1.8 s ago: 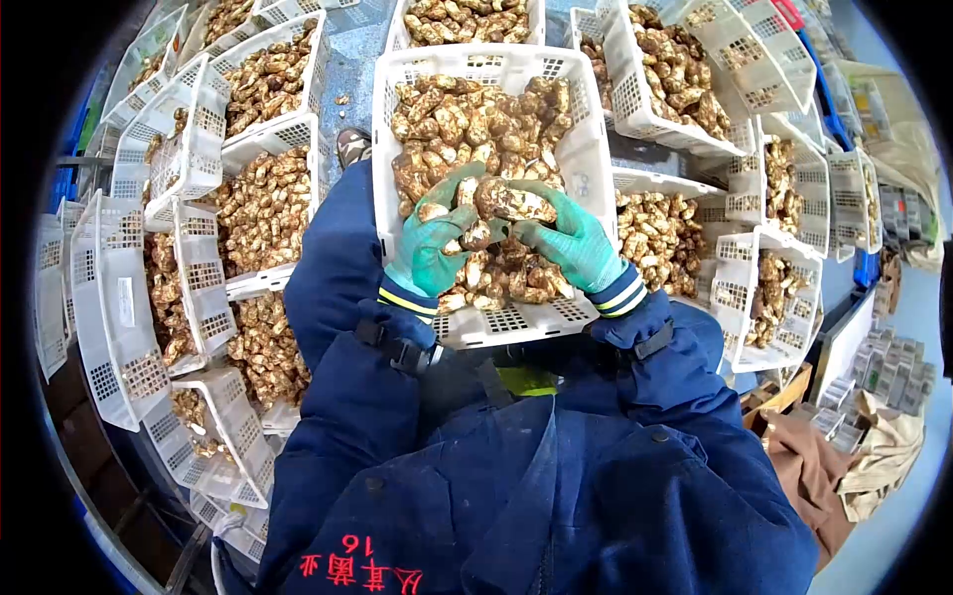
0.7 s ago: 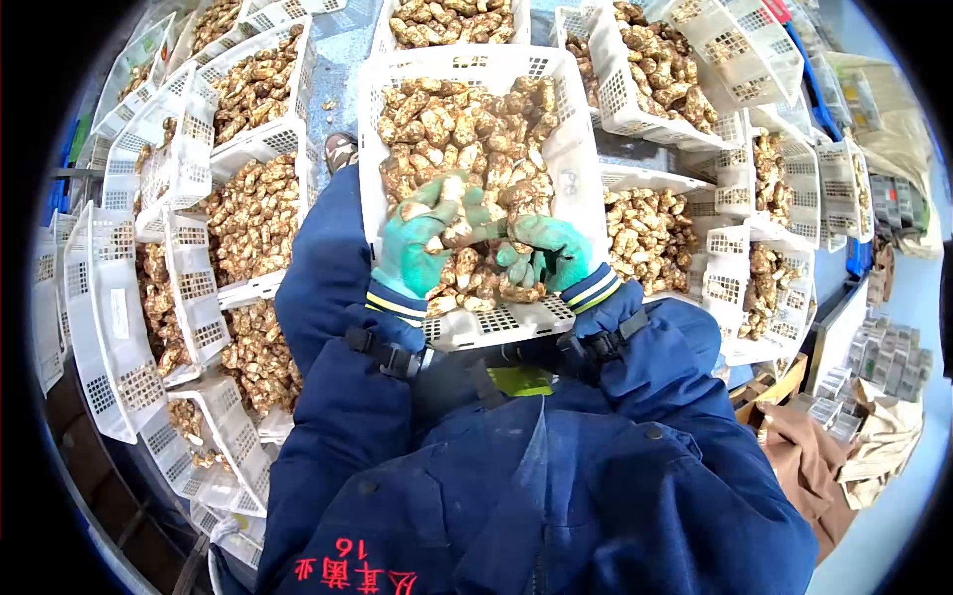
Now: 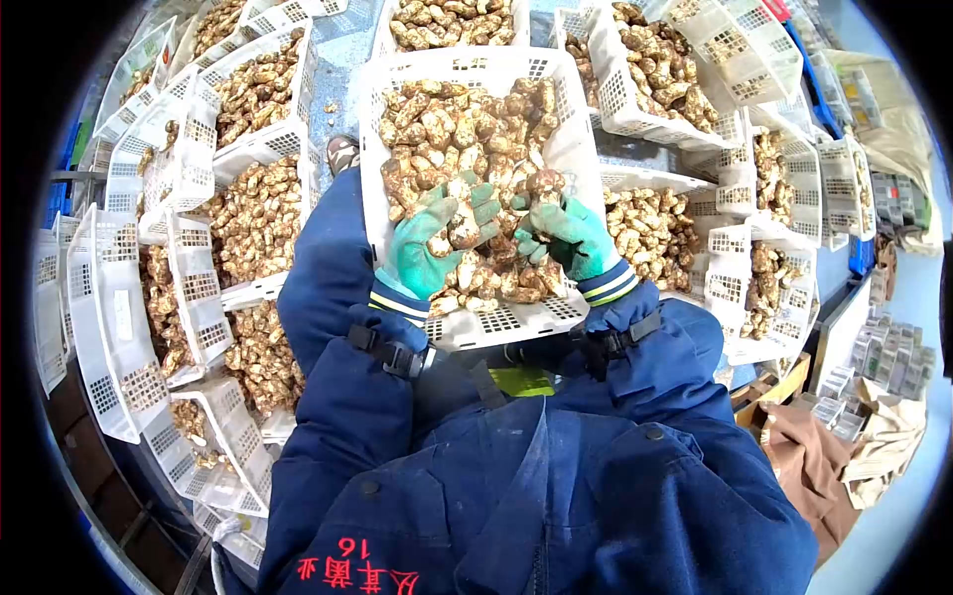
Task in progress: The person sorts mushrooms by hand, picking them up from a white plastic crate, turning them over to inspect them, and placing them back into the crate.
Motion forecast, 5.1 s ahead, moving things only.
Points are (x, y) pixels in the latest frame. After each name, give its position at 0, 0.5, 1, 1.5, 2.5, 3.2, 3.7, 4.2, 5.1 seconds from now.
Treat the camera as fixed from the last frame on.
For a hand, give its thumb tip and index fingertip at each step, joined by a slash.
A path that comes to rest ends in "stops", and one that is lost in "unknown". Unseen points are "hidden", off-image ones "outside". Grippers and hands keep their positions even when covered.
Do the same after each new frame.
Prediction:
large brown-capped mushroom: (545, 193) (609, 215) (706, 252) (559, 247) (605, 219) hidden hidden hidden hidden
handful of thick mushrooms: hidden hidden hidden hidden hidden hidden hidden (438, 205) (452, 233)
left hand: (445, 221)/(454, 196) (475, 215)/(482, 193) (621, 221)/(626, 214) (536, 229)/(553, 208) (431, 215)/(458, 224) (410, 205)/(448, 204) (427, 213)/(437, 194) (444, 213)/(444, 180) (431, 200)/(463, 194)
right hand: (542, 212)/(524, 209) (615, 232)/(575, 212) (707, 273)/(683, 247) (575, 278)/(576, 230) (615, 227)/(596, 218) (471, 142)/(459, 113) (484, 120)/(488, 108) (486, 165)/(498, 152) (489, 135)/(484, 127)

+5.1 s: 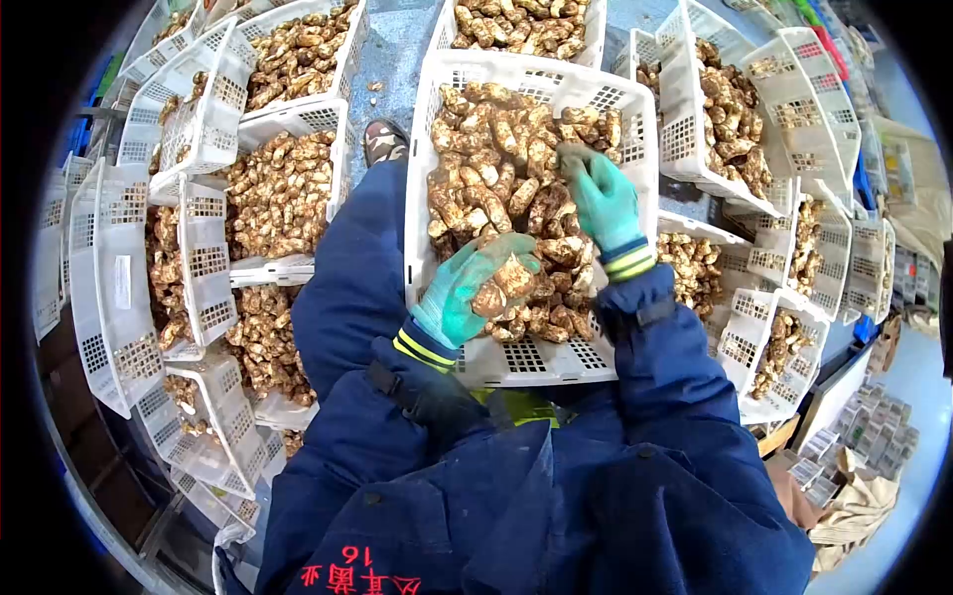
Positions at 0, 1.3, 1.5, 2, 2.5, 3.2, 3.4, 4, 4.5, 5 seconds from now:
handful of thick mushrooms: (506, 283) (506, 291) (498, 274) (505, 287) (526, 323) (535, 346) stops
brown-capped mushroom: hidden hidden hidden hidden hidden hidden hidden (511, 161) (541, 177) (508, 133)
left hand: (491, 244)/(524, 238) (499, 266)/(522, 235) (494, 252)/(512, 224) (492, 250)/(505, 232) (553, 346)/(554, 326) (547, 378)/(556, 355) (548, 373)/(554, 348) stops
right hand: (560, 173)/(555, 159) (570, 153)/(558, 133) (496, 210)/(484, 178) (545, 251)/(541, 225) (487, 237)/(470, 200) (586, 207)/(573, 213) (551, 193)/(560, 198) (495, 175)/(520, 169) (532, 189)/(530, 177) (498, 139)/(510, 117)

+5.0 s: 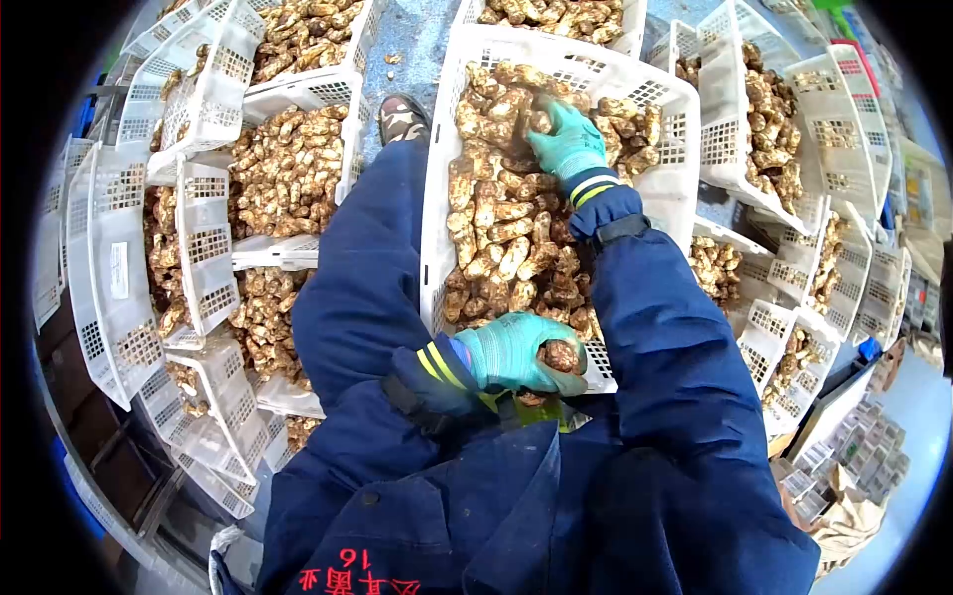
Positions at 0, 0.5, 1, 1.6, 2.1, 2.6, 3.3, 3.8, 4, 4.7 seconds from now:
brown-capped mushroom: (541, 122) (574, 123) (701, 219) (795, 331) hidden hidden hidden hidden hidden hidden
handful of pale mushrooms: hidden hidden hidden hidden hidden (564, 253) (539, 283) (534, 273) (520, 265) (529, 281)
dark-capped mushroom: hidden hidden hidden hidden hidden hidden (623, 145) (624, 143) (624, 147) (609, 112)
left hand: (572, 390)/(578, 367) (575, 393)/(579, 370) (577, 369)/(581, 351) (730, 378)/(737, 320) (536, 277)/(565, 281) (531, 256)/(533, 227) (569, 301)/(570, 283) (562, 286)/(564, 268) (543, 259)/(557, 242) (504, 235)/(547, 206)
right hand: (529, 128)/(544, 103) (562, 141)/(567, 131) (564, 184)/(569, 153) (788, 334)/(807, 300) (614, 195)/(613, 156) (614, 234)/(593, 205) (597, 188)/(608, 169) (594, 182)/(607, 167) (593, 182)/(607, 165) (619, 128)/(621, 98)

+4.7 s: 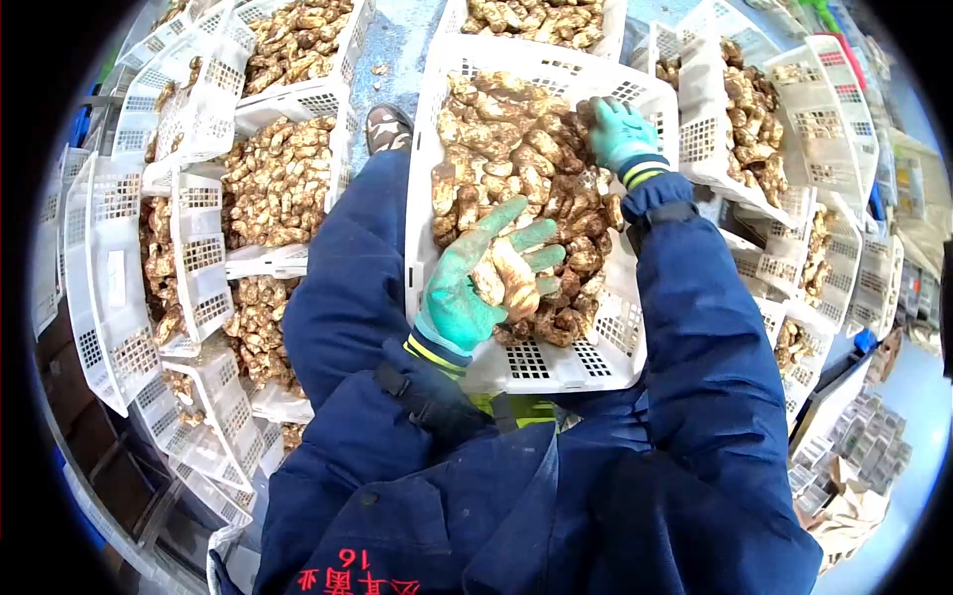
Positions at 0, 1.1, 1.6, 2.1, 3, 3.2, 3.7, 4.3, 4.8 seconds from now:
handful of pale mushrooms: (506, 278) (546, 304) (514, 272) hidden hidden hidden hidden hidden hidden
thick brown mushroom: hidden hidden hidden hidden hidden hidden hidden (464, 185) (504, 237)
left hand: (480, 234)/(523, 206) (538, 278)/(569, 249) (514, 257)/(527, 234) (574, 313)/(595, 302) (516, 262)/(536, 257) (504, 247)/(521, 239) (508, 254)/(532, 256) (489, 251)/(522, 268) (505, 257)/(520, 233)
right hand: (597, 129)/(599, 100) (690, 286)/(710, 251) (601, 294)/(594, 279) (701, 272)/(710, 237) (604, 209)/(585, 192) (576, 243)/(561, 219) (524, 150)/(517, 123) (466, 191)/(464, 172) (566, 199)/(538, 200)

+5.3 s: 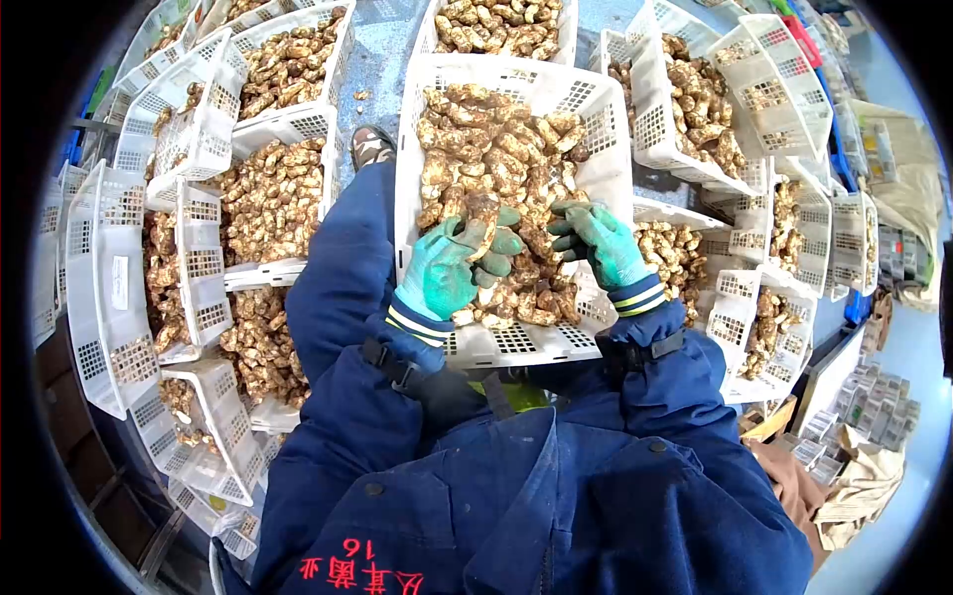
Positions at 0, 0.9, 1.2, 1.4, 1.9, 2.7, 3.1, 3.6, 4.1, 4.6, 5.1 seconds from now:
thick brown mushroom: (479, 223) (420, 185) hidden hidden hidden hidden hidden hidden hidden hidden hidden
handful of long mushrooms: hidden hidden hidden hidden hidden (482, 222) (506, 258) (501, 258) (510, 255) (503, 262) (527, 273)
left hand: (476, 221)/(506, 216) (401, 174)/(421, 169) (404, 164)/(428, 156) (487, 230)/(519, 237) (510, 246)/(518, 251) (499, 234)/(514, 217) (530, 271)/(521, 273) (521, 272)/(518, 271) (507, 229)/(531, 211) (527, 268)/(538, 251) (544, 290)/(561, 279)
right hand: (577, 208)/(557, 208) (569, 217)/(553, 219) (564, 209)/(552, 208) (531, 166)/(532, 149) (472, 162)/(467, 138) (473, 175)/(465, 150) (519, 168)/(511, 148) (504, 202)/(504, 185) (551, 163)/(546, 147) (507, 171)/(512, 154) (564, 189)/(553, 190)

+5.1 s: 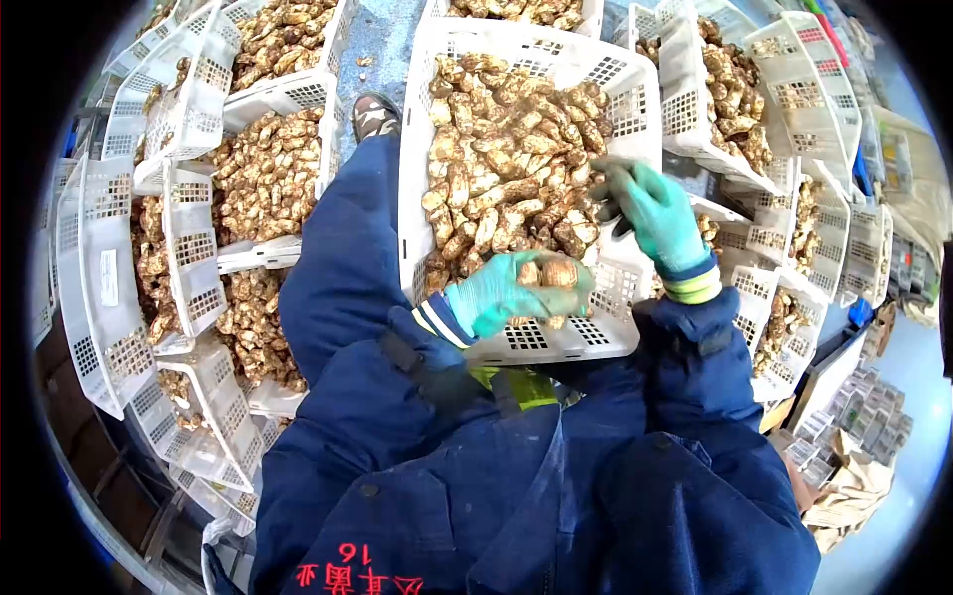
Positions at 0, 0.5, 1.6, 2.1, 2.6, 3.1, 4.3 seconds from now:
handful of long mushrooms: (548, 277) hidden (568, 284) (637, 323) (708, 343) hidden hidden
mottled brown mushroom: hidden hidden (648, 268) (671, 289) (732, 301) hidden hidden
right hand: (596, 183)/(582, 181) (542, 201)/(534, 195) (656, 253)/(625, 238) (678, 300)/(664, 261) (732, 309)/(728, 282) (776, 287)/(776, 269) (539, 276)/(539, 261)

